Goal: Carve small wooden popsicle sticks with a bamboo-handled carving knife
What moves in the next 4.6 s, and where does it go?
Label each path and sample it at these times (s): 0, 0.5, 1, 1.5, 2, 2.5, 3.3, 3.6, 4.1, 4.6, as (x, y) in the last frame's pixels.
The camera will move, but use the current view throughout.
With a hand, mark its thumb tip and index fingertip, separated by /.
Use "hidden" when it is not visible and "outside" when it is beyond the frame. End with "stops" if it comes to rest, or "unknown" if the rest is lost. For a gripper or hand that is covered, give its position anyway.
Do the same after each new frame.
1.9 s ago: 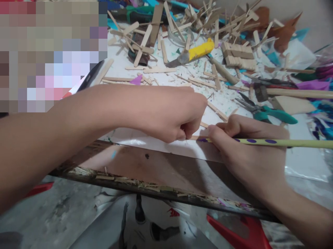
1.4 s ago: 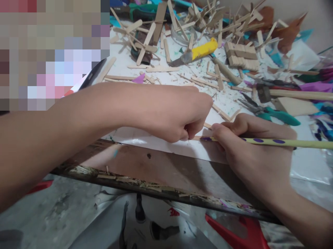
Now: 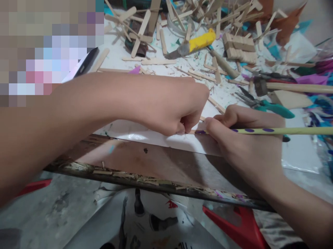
right hand: (207, 120)/(226, 140) (209, 121)/(229, 140) (208, 118)/(226, 139) (209, 119)/(226, 140) (212, 120)/(232, 140) (212, 121)/(231, 139) (212, 121)/(231, 139) (211, 121)/(232, 138) (317, 50)/(315, 81) (252, 73)/(250, 62)

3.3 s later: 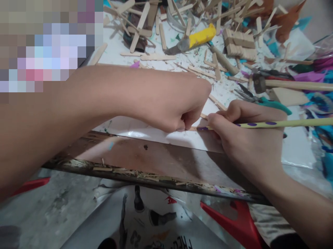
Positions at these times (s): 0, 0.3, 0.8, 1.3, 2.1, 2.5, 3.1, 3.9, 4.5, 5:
yellow pencil with purple dots: (261, 124) hidden hidden (267, 69) hidden hidden hidden hidden hidden hidden
wooden popsicle stick: (217, 103) (217, 103) (217, 103) (217, 103) (217, 103) (225, 87) (226, 89) (254, 73) (253, 66) (245, 82)
wooden popsicle stick: hidden hidden hidden hidden (185, 28) (253, 67) (296, 68) (280, 53) (278, 58) (272, 52)
left hand: (176, 124)/(176, 131) (173, 123)/(179, 135) (178, 126)/(184, 141) (183, 133)/(186, 141) (176, 21)/(168, 26) (244, 67)/(239, 71) (292, 94)/(280, 68) (288, 68)/(288, 41) (274, 82)/(265, 70) (276, 56)/(259, 61)
right hand: (211, 118)/(230, 135) (211, 118)/(231, 134) (317, 46)/(314, 77) (252, 70)/(250, 59) (250, 76)/(236, 83) (283, 73)/(254, 87) (260, 92)/(251, 82) (307, 67)/(263, 91) (297, 69)/(247, 89) (270, 88)/(234, 104)

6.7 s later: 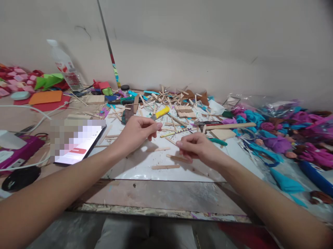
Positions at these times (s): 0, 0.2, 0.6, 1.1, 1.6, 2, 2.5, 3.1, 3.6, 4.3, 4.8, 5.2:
wooden popsicle stick: (173, 142) (175, 143) (183, 147) (183, 145) (186, 129) (184, 128) (184, 132) (182, 134) (183, 134) (208, 125) (183, 128) (177, 130)
wooden popsicle stick: (165, 126) (167, 130) (169, 137) (171, 146) (176, 132) (175, 132) (174, 135) (177, 141) (178, 140) (170, 145) (174, 141) (174, 138)
left hand: (163, 126)/(159, 136) (161, 143)/(161, 145) (157, 150)/(158, 153) (166, 145)/(169, 136) (171, 137)/(169, 144) (169, 135)/(168, 142) (169, 138)/(167, 144) (173, 145)/(170, 153) (175, 144)/(170, 153) (171, 145)/(170, 152) (173, 142)/(171, 149) (172, 140)/(171, 148)
right hand: (174, 142)/(183, 156) (180, 139)/(185, 146) (189, 147)/(179, 144) (183, 148)/(182, 147) (187, 133)/(184, 132) (184, 133)/(183, 136) (186, 138)/(183, 137) (185, 144)/(182, 152) (186, 143)/(184, 151) (198, 144)/(191, 147) (185, 141)/(180, 144) (181, 141)/(176, 135)

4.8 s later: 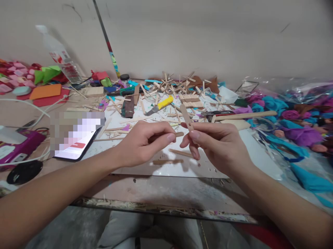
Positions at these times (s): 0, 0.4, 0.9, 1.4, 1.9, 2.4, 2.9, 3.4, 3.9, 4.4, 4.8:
wooden popsicle stick: (187, 119) (179, 122) (176, 122) (177, 126) (175, 130) (179, 128) (189, 137) (205, 165) (199, 124) (188, 119) (185, 127)
wooden popsicle stick: (176, 135) (176, 131) (177, 131) (177, 132) (176, 133) (181, 136) (190, 141) (206, 169) (196, 177) hidden hidden
left hand: (174, 136)/(173, 144) (174, 133)/(172, 142) (174, 132)/(172, 141) (175, 136)/(174, 144) (175, 136)/(175, 146) (178, 137)/(177, 147) (183, 144)/(182, 154) (196, 176)/(195, 175) (185, 181)/(186, 178) (171, 164)/(175, 162) (171, 159)/(171, 157)
right hand: (189, 134)/(183, 138) (185, 135)/(179, 128) (181, 133)/(177, 128) (177, 138)/(178, 140) (175, 140)/(175, 142) (178, 140)/(177, 137) (186, 147)/(186, 139) (222, 183)/(203, 163) (207, 144)/(210, 147) (190, 124)/(190, 126) (182, 128)/(185, 132)

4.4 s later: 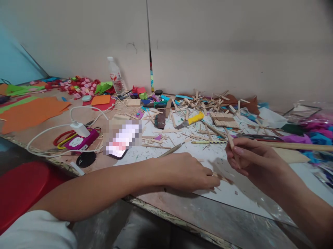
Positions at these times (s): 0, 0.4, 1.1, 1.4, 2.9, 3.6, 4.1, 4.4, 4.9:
wooden popsicle stick: (231, 142) (226, 149) (216, 153) (211, 155) (218, 164) stops
wooden popsicle stick: hidden hidden hidden hidden (176, 120) (158, 153) (144, 180) (152, 179) (201, 112)
left hand: (204, 185)/(208, 183) (204, 178)/(204, 176) (206, 184)/(203, 179) (193, 186)/(199, 188) (171, 124)/(171, 126) (140, 163)/(141, 170) (123, 180)/(129, 186) (143, 180)/(140, 184) (203, 117)/(196, 121)
right hand: (232, 148)/(231, 149) (223, 150)/(223, 154) unknown

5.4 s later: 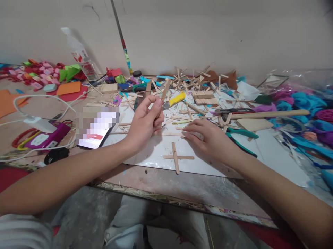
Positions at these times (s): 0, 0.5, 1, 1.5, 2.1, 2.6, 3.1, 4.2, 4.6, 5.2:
wooden popsicle stick: (165, 92) (177, 106) (183, 114) (186, 121) (187, 122) (189, 124) (191, 126) (196, 133) (197, 140) (192, 138)
wooden popsicle stick: (175, 158) (177, 161) (197, 113) (193, 110) (196, 112) (198, 114) (197, 114) (182, 128) (182, 130) (193, 129)
left hand: (166, 99)/(161, 107) (173, 113)/(169, 117) (178, 119)/(175, 121) (180, 122)/(179, 123) (180, 127)/(176, 138) (178, 128)/(176, 138) (178, 131)/(178, 136) (186, 137)/(188, 141) (185, 138)/(191, 142) (186, 139)/(190, 139)
right hand: (186, 134)/(183, 134) (180, 153)/(171, 156) (199, 120)/(198, 116) (196, 123)/(197, 121) (197, 128)/(198, 126) (198, 131)/(198, 131) (200, 130)/(201, 130) (186, 142)/(186, 140) (191, 142)/(188, 150) (205, 142)/(201, 152)

